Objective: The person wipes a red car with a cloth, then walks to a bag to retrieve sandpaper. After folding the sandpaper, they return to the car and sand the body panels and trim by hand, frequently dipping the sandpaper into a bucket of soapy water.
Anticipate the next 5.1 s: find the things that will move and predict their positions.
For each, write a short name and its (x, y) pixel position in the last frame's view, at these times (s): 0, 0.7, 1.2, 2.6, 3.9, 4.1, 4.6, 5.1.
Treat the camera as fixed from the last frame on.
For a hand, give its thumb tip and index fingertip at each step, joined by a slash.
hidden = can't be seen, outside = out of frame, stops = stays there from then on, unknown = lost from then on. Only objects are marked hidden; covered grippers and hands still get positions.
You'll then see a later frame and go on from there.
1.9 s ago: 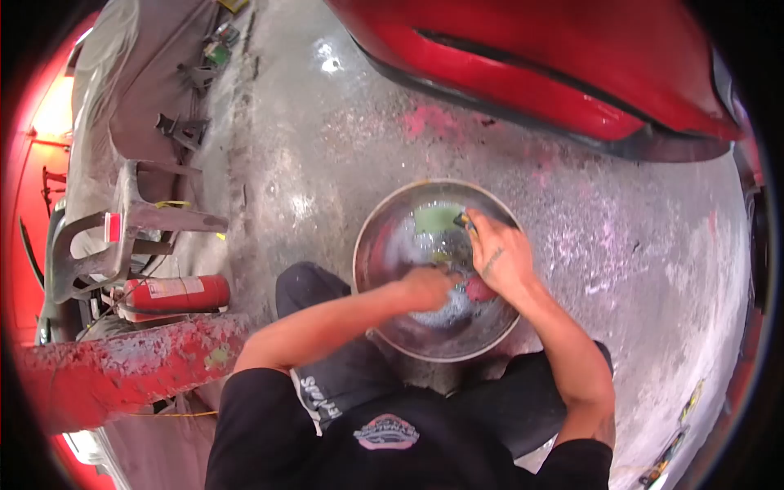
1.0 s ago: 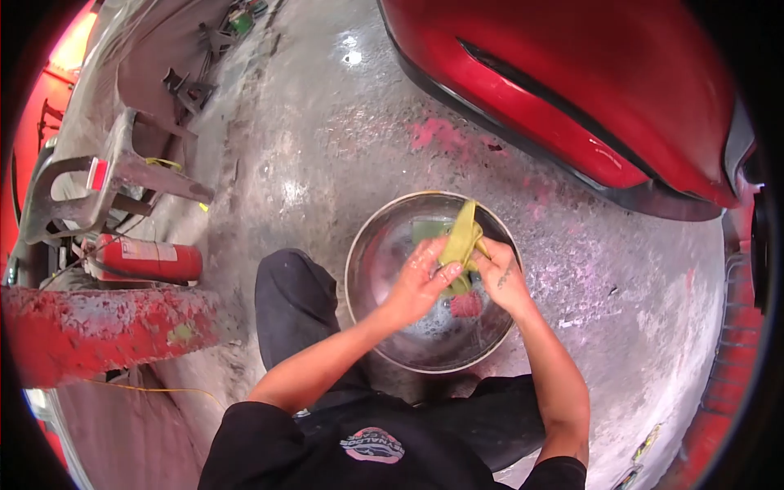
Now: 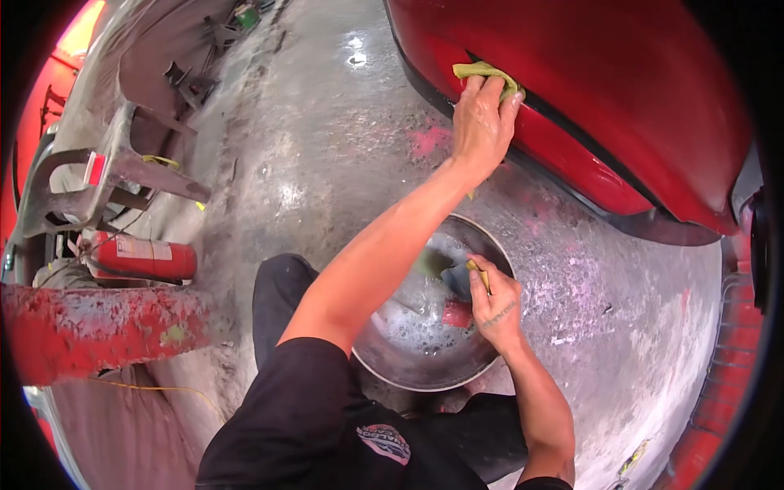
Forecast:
yellow-green cloth: (486, 76) (498, 81) (474, 93) (613, 182) (608, 184) (590, 172) (576, 164) (609, 198)
left hand: (507, 91)/(498, 81) (515, 87)/(506, 82) (486, 93)/(472, 84) (604, 208)/(636, 207) (581, 192)/(613, 171) (573, 187)/(603, 168) (558, 173)/(576, 148) (595, 210)/(599, 201)
right hand: (475, 268)/(471, 253) (475, 274)/(472, 255) (473, 274)/(472, 256) (474, 281)/(473, 268) (467, 276)/(460, 275) (459, 269)/(451, 264) (458, 266)/(450, 260) (461, 271)/(454, 265)

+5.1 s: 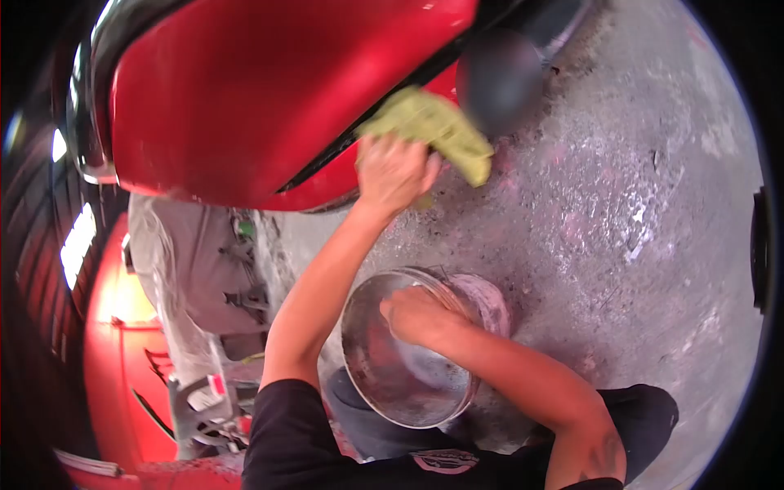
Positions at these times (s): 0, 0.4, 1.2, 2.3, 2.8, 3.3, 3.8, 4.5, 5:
yellow-green cloth: (429, 126) (403, 152) (437, 111) (303, 198) (288, 208) (293, 195) (302, 198) (311, 231) (408, 291)
left hand: (434, 151)/(421, 144) (382, 179)/(377, 179) (454, 133)/(444, 137) (301, 200)/(293, 200) (297, 215)/(284, 204) (293, 203)/(288, 197) (292, 204)/(292, 191) (297, 238)/(294, 221) (363, 341)/(370, 330)
right hand: (393, 315)/(394, 312) (397, 311)/(400, 307) (400, 310)/(406, 308) (395, 311)/(397, 308) (400, 308)/(401, 303) (402, 307)/(400, 300) (404, 307)/(404, 302) (405, 306)/(407, 301) (424, 311)/(429, 304)

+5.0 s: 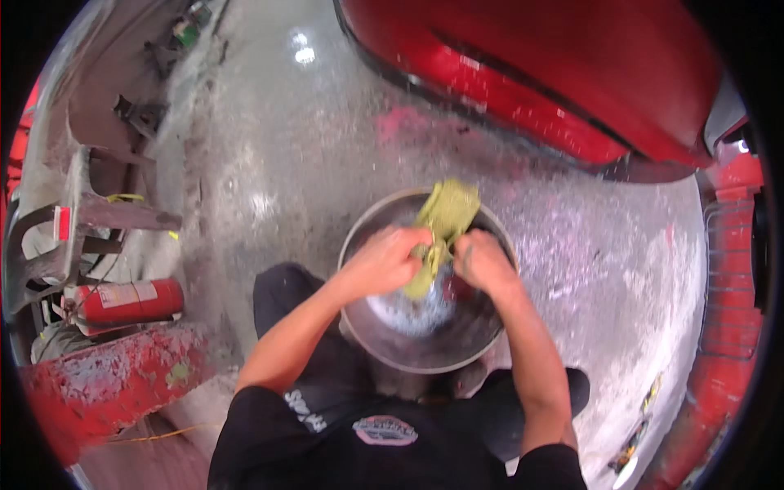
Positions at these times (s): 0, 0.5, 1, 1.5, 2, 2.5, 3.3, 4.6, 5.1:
yellow-green cloth: (443, 223) (402, 287) (402, 287) (402, 287) (402, 287) (402, 287) (402, 287) (402, 287) hidden
folded gray sandpaper with yellow backing: (445, 239) (443, 243) (440, 199) (421, 195) (425, 187) (424, 189) (424, 189) (432, 193) (439, 238)
left hand: (414, 257)/(427, 248) (429, 245)/(425, 234) (423, 189)/(421, 181) (412, 191)/(409, 182) (415, 187)/(412, 180) (413, 187)/(410, 179) (414, 188)/(410, 180) (417, 193)/(416, 184) (424, 236)/(425, 225)
right hand: (457, 252)/(459, 247) (459, 230)/(458, 213) (456, 130)/(458, 139) (459, 44)/(478, 65) (460, 44)/(453, 73) (463, 74)/(464, 42) (449, 82)/(460, 42) (578, 178)/(595, 148) (438, 259)/(434, 251)

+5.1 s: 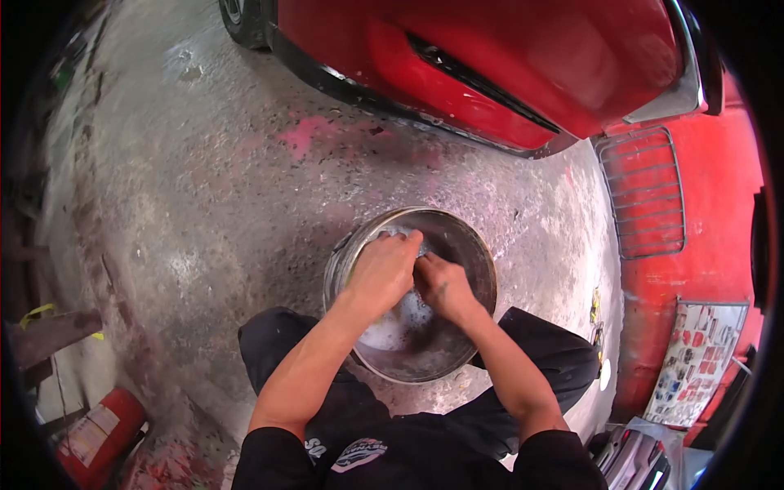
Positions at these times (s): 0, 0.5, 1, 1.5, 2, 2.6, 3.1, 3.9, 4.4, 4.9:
yellow-green cloth: hidden hidden hidden hidden hidden (443, 296) (431, 285) (421, 271) (457, 239) (506, 108)
left hand: (411, 257)/(409, 246) (414, 263)/(407, 248) (420, 240)/(414, 238) (420, 263)/(409, 247) (421, 259)/(408, 246) (416, 291)/(422, 273) (426, 289)/(432, 270) (419, 268)/(421, 258) (431, 247)/(433, 215) (429, 240)/(431, 221)
right hand: (420, 272)/(414, 266) (409, 276)/(407, 272) (429, 250)/(422, 237) (399, 294)/(397, 289) (357, 315)/(349, 300) (463, 295)/(448, 277) (442, 273)/(424, 267) (431, 280)/(432, 255) (475, 235)/(471, 219) (474, 95)/(504, 98)

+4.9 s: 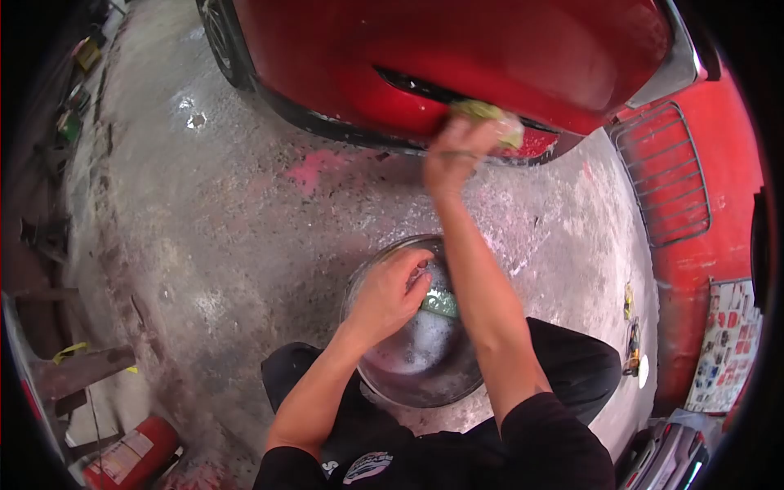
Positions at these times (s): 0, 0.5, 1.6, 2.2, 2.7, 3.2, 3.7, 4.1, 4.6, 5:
yellow-green cloth: (490, 122) (519, 128) (554, 138) (326, 118) (445, 149) (228, 76) (210, 43) (253, 104) (257, 110) (418, 166)
left hand: (427, 272)/(428, 252) (427, 276)/(426, 257) (429, 277)/(425, 259) (423, 291)/(415, 268) (426, 281)/(421, 269) (390, 251)/(382, 246) (388, 251)/(383, 245) (391, 248)/(382, 241) (382, 247)/(376, 244) (383, 249)/(380, 247)
right hand: (458, 113)/(492, 109) (508, 127)/(523, 115) (551, 138)/(567, 131) (360, 157)/(327, 137) (453, 177)/(426, 165) (235, 99)/(234, 82) (225, 67)/(229, 52) (247, 93)/(245, 87) (277, 127)/(281, 116) (443, 169)/(434, 153)

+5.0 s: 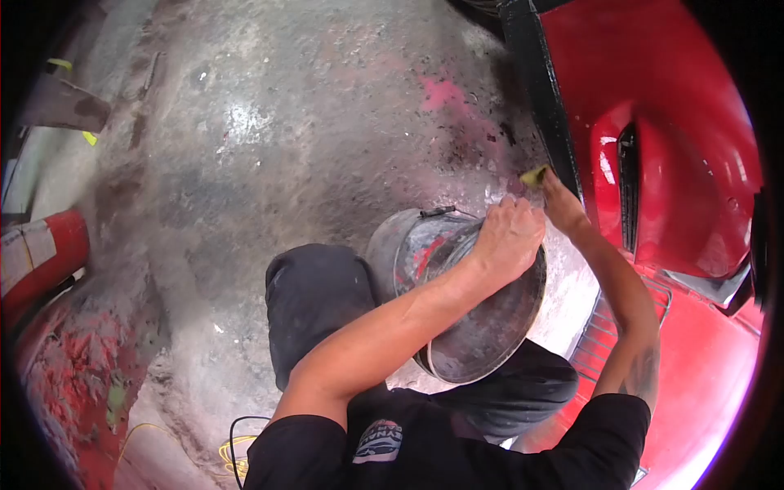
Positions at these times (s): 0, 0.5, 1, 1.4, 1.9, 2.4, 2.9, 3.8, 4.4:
yellow-green cloth: (534, 178) (520, 82) (553, 185) (562, 200) (604, 256) (607, 250) (604, 256) (565, 233) (623, 254)
left hand: (529, 226)/(527, 223) (529, 229)/(525, 226) (531, 233)/(527, 228) (535, 225)/(528, 218) (538, 225)/(520, 219) (541, 221)/(513, 212) stops
right hand: (550, 198)/(552, 182) (529, 137)/(517, 114) (564, 216)/(559, 199) (558, 228)/(555, 206) (600, 262)/(613, 260) (608, 242)/(617, 245) (608, 258)/(598, 255) (570, 233)/(566, 218) (625, 251)/(628, 248)

